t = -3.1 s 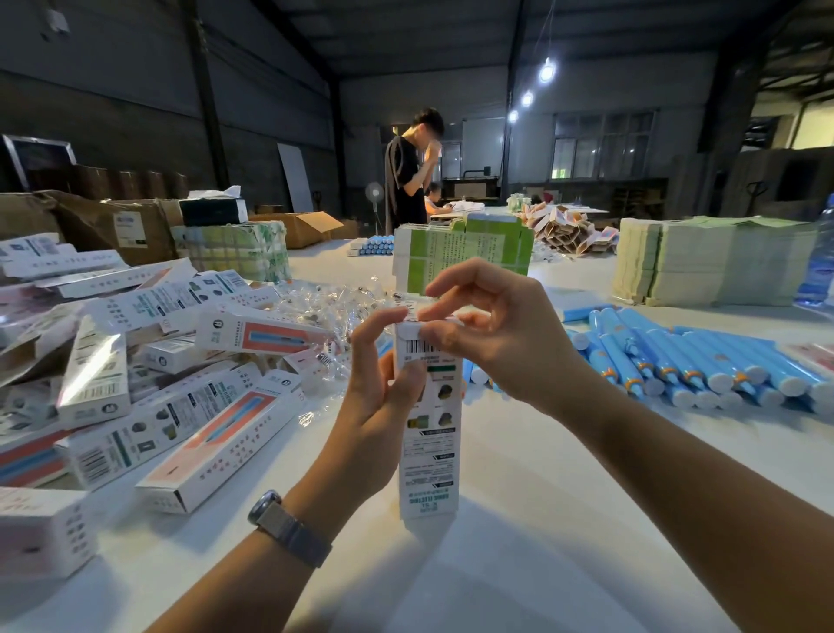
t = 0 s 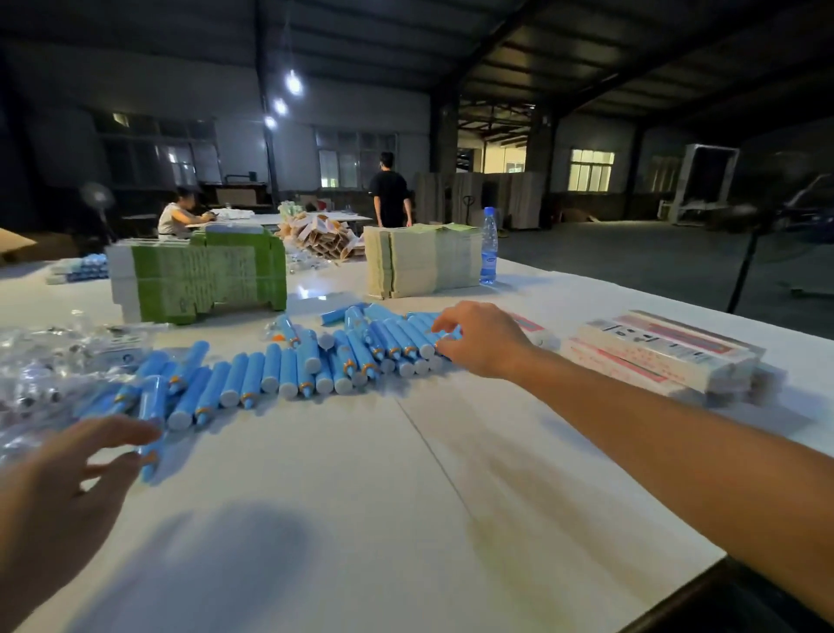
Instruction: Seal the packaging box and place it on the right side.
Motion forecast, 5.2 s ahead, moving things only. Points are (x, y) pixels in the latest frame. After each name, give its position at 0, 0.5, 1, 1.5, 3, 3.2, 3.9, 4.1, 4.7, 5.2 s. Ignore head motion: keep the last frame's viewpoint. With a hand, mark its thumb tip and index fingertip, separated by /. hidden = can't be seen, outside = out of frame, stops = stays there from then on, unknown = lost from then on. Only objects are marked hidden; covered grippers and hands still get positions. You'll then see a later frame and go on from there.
white printed packaging box: outside outside outside (28, 452) outside (9, 485) (11, 494) outside outside outside
blue tube: (151, 418) (151, 418) (151, 418) (139, 407) (162, 377) (154, 330) (51, 291) (16, 342) hidden hidden
left hand: (136, 455)/(149, 428) (16, 549)/(13, 476) outside (132, 419)/(75, 383) outside/(97, 408) outside/(98, 399) (82, 411)/(113, 400) (56, 402)/(79, 383) outside outside
right hand: (440, 339)/(431, 329) (42, 395)/(12, 393) (134, 376)/(105, 371) (174, 457)/(115, 465) (158, 416)/(148, 409) (163, 262)/(165, 259) (54, 200)/(88, 169) (0, 314)/(21, 280) (112, 407)/(88, 391) (55, 435)/(16, 384)

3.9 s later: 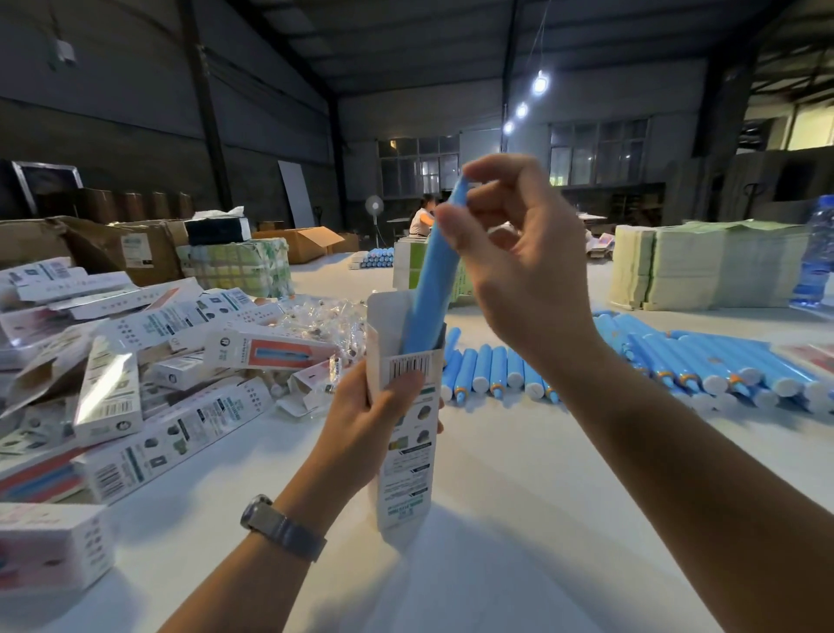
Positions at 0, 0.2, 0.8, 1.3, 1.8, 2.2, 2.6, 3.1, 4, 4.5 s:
white printed packaging box: (407, 431) (391, 428) (296, 373) (327, 389) (358, 397) (380, 409) (401, 427) (401, 420) (409, 419) (412, 421)
blue tube: (434, 277) (398, 313) hidden hidden hidden hidden hidden hidden hidden hidden
small brush head in clear wrapper: hidden hidden hidden hidden hidden (445, 319) (400, 301) hidden hidden hidden
left hand: (421, 374)/(429, 369) (405, 363)/(416, 351) (316, 334)/(294, 332) (349, 338)/(331, 329) (376, 348)/(364, 331) (403, 363)/(400, 340) (433, 382)/(430, 341) (417, 363)/(424, 346) (377, 351)/(397, 332) (380, 349)/(378, 319)
right hand: (439, 204)/(463, 176) (385, 290)/(396, 266) (407, 372)/(393, 355) (370, 383)/(355, 340) (398, 373)/(435, 382) (421, 307)/(447, 269) (385, 307)/(413, 291) (389, 339)/(380, 349) (408, 345)/(409, 343) (406, 342)/(399, 337)

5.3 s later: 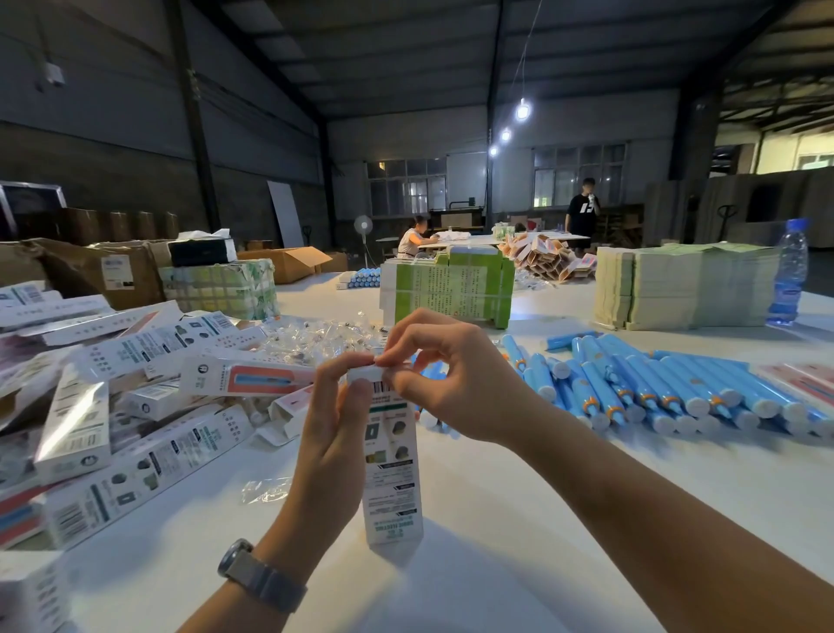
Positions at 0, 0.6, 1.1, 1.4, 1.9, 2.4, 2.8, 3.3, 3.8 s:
left hand: (366, 377)/(385, 363) (366, 379)/(372, 342) (369, 382)/(372, 343) (372, 384)/(371, 339) (373, 385)/(381, 348) (425, 446)/(378, 347) (424, 454)/(385, 345) (421, 454)/(380, 344) (436, 459)/(384, 344)
right hand: (381, 372)/(375, 369) (385, 344)/(390, 350) (382, 355)/(382, 357) (380, 358)/(380, 362) (389, 356)/(393, 366) (361, 365)/(382, 364) (376, 366)/(389, 371) (375, 367)/(384, 372) (387, 358)/(399, 369)

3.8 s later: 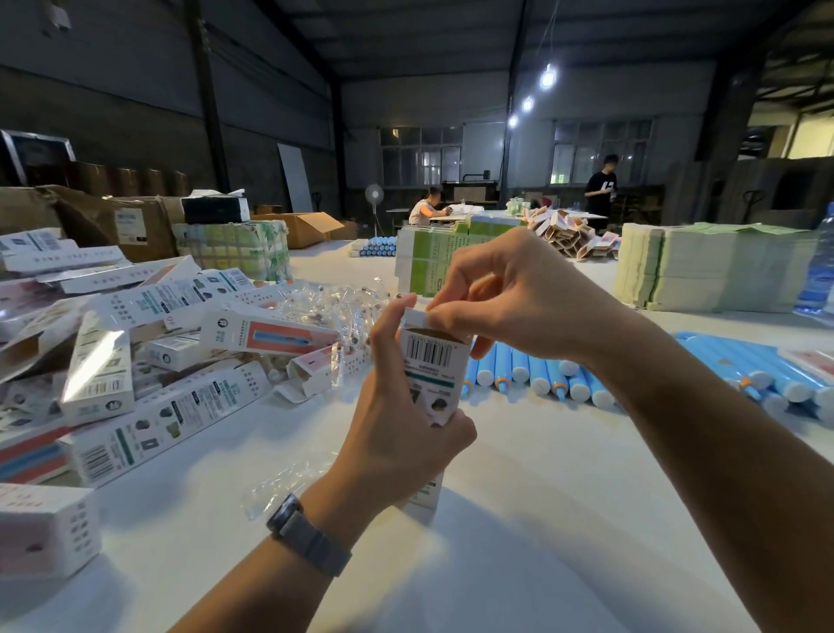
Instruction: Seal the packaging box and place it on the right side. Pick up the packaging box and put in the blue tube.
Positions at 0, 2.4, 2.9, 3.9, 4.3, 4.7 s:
white printed packaging box: (429, 405) outside outside hidden hidden hidden
white printed packaging box: (268, 334) (268, 334) (268, 334) (268, 334) (315, 327) (448, 330)
right hand: (425, 314)/(439, 325) outside (753, 332)/(739, 317) (386, 345)/(378, 332) (413, 333)/(404, 317) (392, 360)/(397, 288)

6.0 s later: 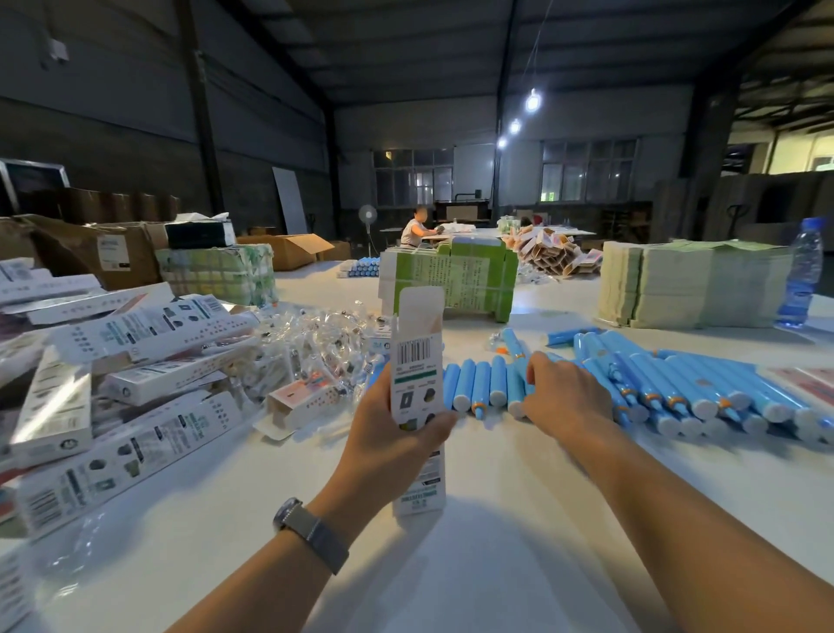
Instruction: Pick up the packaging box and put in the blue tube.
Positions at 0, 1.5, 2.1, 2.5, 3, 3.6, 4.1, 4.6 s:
white printed packaging box: (418, 411) (402, 399) (278, 362) (293, 360) (385, 356) (414, 374) (410, 404) (414, 412)
blue tube: (529, 380) (438, 296) hidden hidden hidden hidden hidden hidden
left hand: (450, 417)/(428, 366) (403, 365)/(411, 359) (293, 340)/(268, 346) (311, 345)/(281, 340) (407, 371)/(385, 364) (428, 389)/(412, 373) (410, 380)/(416, 365) (416, 372)/(387, 316)
right hand: (523, 398)/(536, 378) (411, 309)/(450, 256) (369, 391)/(357, 373) (367, 408)/(359, 412) (461, 290)/(447, 287) (419, 309)/(436, 291) (406, 332)/(398, 342) (424, 343)/(420, 311)

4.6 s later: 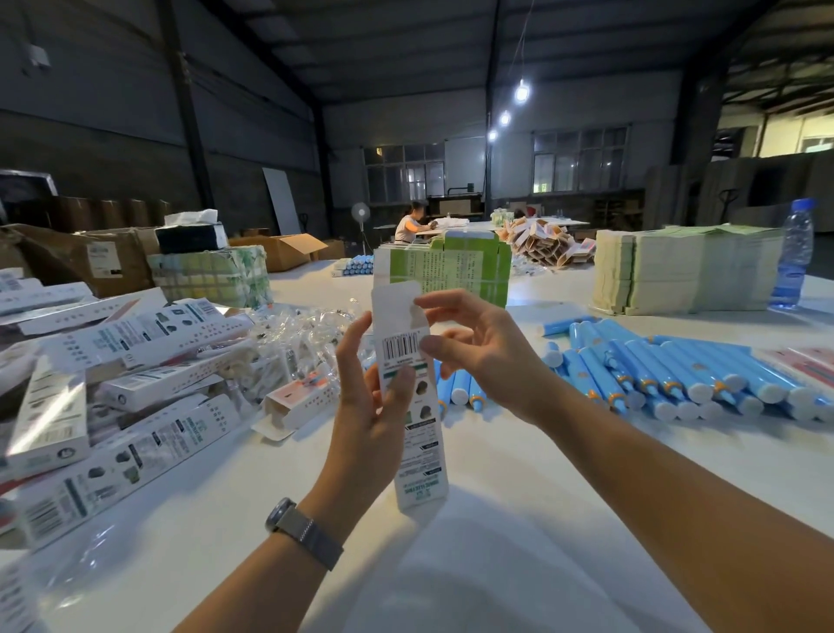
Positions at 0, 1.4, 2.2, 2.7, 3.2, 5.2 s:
white printed packaging box: (412, 407) (417, 420) (418, 420) (421, 420) (416, 420) (754, 426)
left hand: (412, 367)/(381, 312) (414, 369)/(408, 327) (405, 357)/(403, 308) (413, 359)/(404, 303) (402, 356)/(405, 333) unknown
right hand: (419, 338)/(414, 306) (406, 340)/(401, 330) (408, 321)/(414, 329) (410, 330)/(427, 339) (420, 341)/(404, 329) (647, 373)/(645, 320)

